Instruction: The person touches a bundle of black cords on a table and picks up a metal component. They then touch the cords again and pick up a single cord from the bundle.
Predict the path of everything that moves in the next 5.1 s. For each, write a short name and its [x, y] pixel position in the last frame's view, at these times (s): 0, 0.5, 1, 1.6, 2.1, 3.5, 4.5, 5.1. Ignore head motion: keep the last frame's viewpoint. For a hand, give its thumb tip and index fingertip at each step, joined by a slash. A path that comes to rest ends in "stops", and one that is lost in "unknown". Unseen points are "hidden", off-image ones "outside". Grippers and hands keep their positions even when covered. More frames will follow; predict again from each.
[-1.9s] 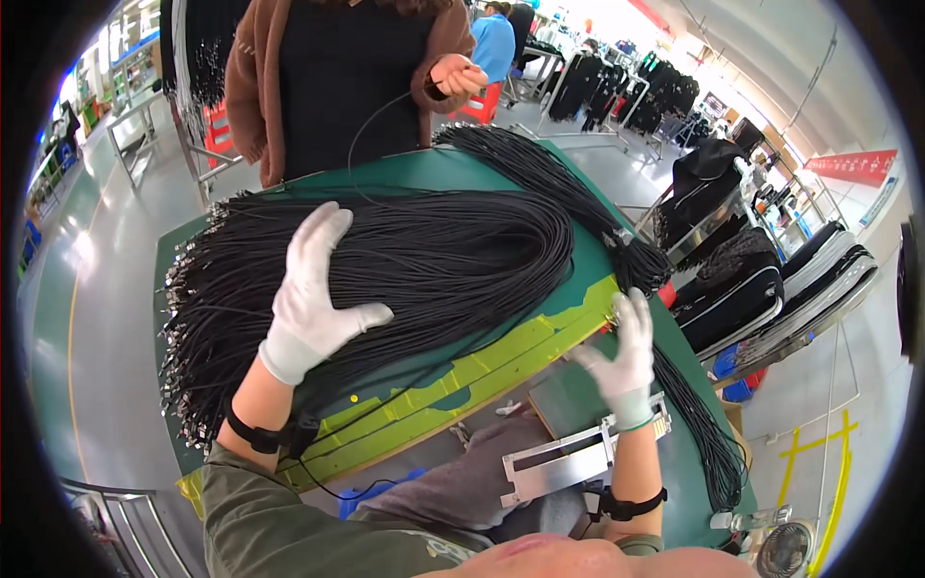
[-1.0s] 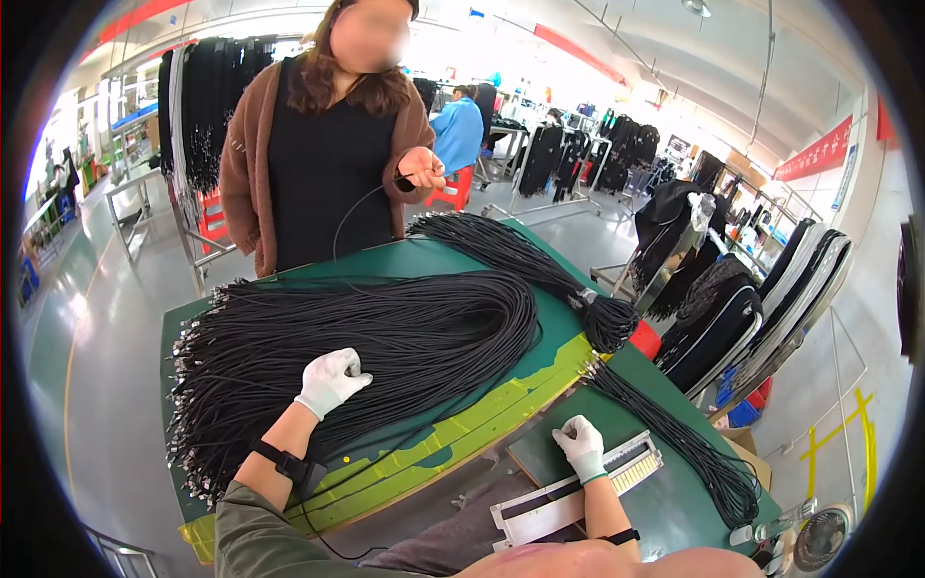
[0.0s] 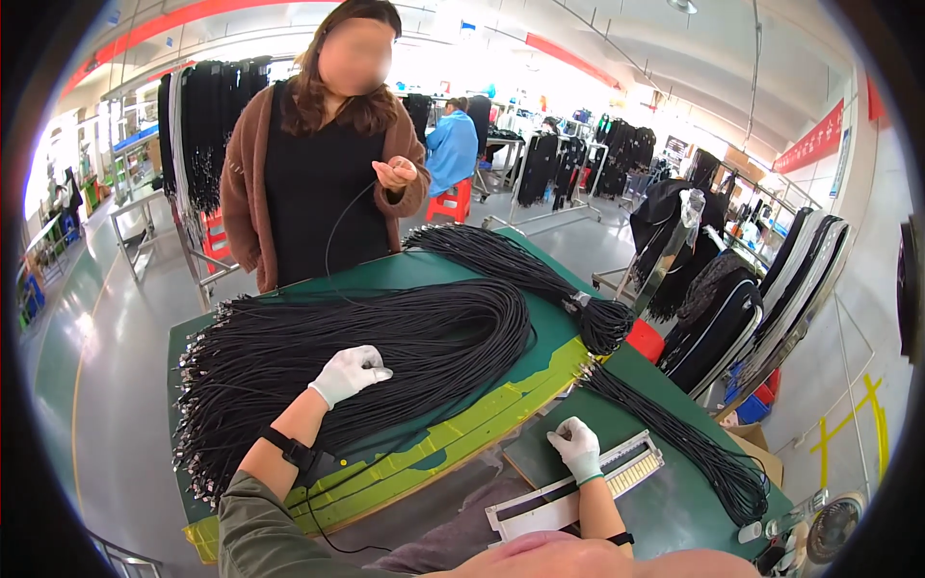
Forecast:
left hand: [388, 373]/[375, 372] [351, 286]/[365, 267] [340, 296]/[368, 286] [334, 318]/[363, 306] [307, 296]/[379, 274] [482, 424]/[501, 372] [500, 483]/[508, 474] [499, 484]/[509, 474]

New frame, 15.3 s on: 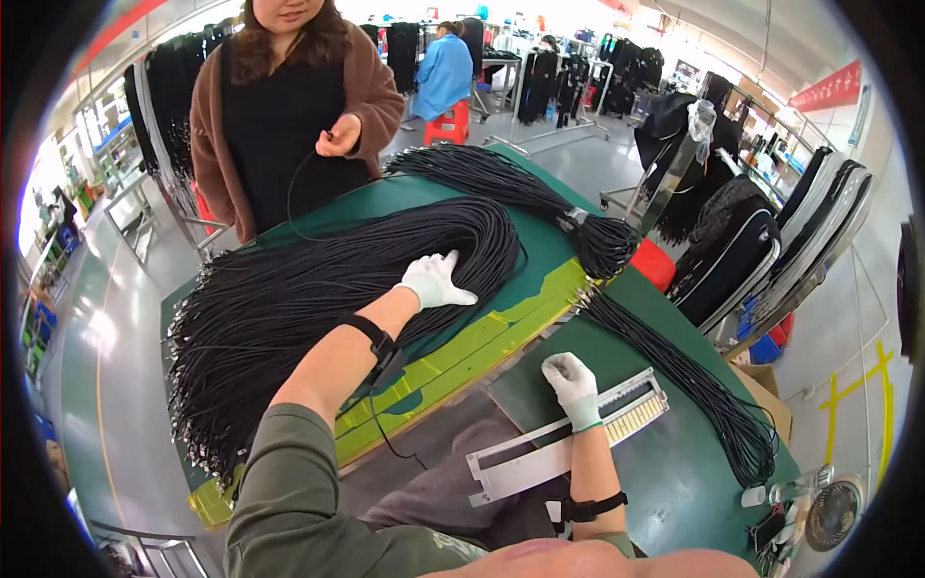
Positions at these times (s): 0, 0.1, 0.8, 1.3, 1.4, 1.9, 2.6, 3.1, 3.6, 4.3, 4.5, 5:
left hand: [472, 300]/[449, 251] [474, 299]/[451, 251] [479, 300]/[455, 264] [483, 298]/[464, 263] [486, 298]/[468, 263] [490, 298]/[473, 256] stops
right hand: [544, 367]/[547, 365] [546, 367]/[548, 365] [552, 366]/[553, 363] [562, 363]/[563, 362] [566, 365]/[567, 364] [576, 367]/[576, 369] [577, 368]/[577, 368] [575, 367]/[575, 368] [575, 366]/[575, 367] [468, 327]/[521, 240] [437, 341]/[508, 209] [423, 345]/[494, 229]

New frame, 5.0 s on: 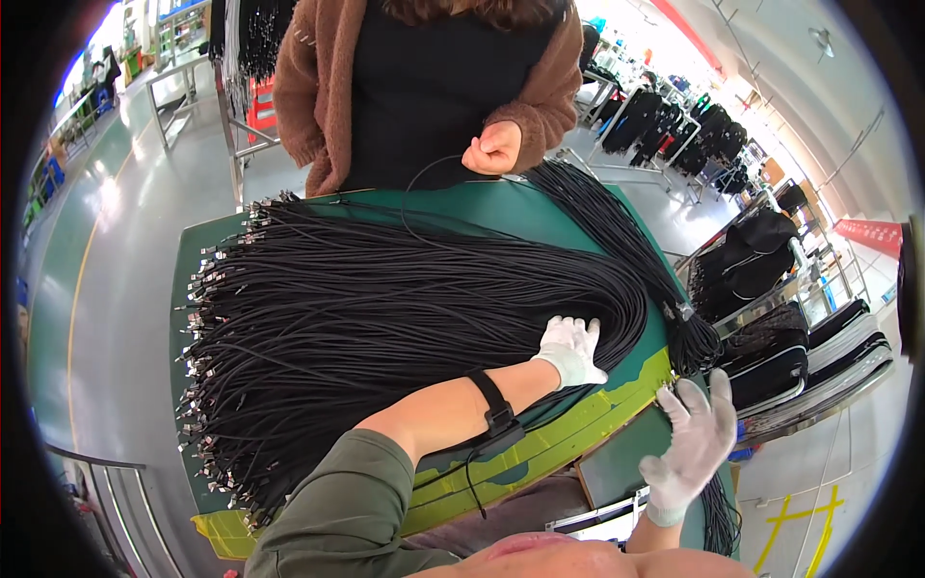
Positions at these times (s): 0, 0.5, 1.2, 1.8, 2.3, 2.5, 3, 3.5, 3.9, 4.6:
right hand: [638, 481]/[731, 393] [588, 460]/[629, 426] [614, 489]/[678, 383] [632, 488]/[683, 398] [562, 558]/[556, 548] outside outside outside outside outside

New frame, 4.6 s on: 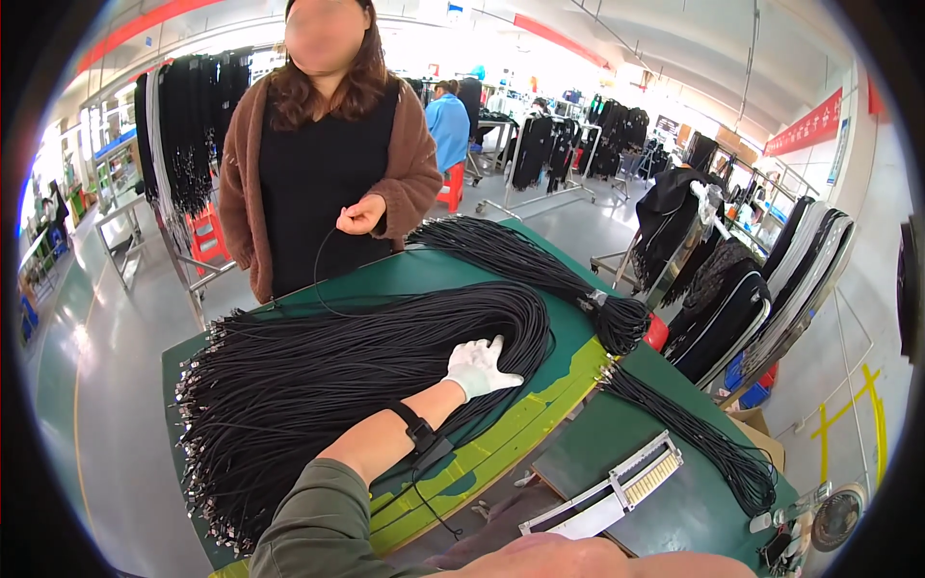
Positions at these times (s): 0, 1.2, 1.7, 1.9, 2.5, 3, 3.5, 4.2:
right hand: outside outside outside outside [661, 514]/[665, 493] [596, 494]/[628, 463] [596, 493]/[625, 462] [591, 495]/[618, 464]

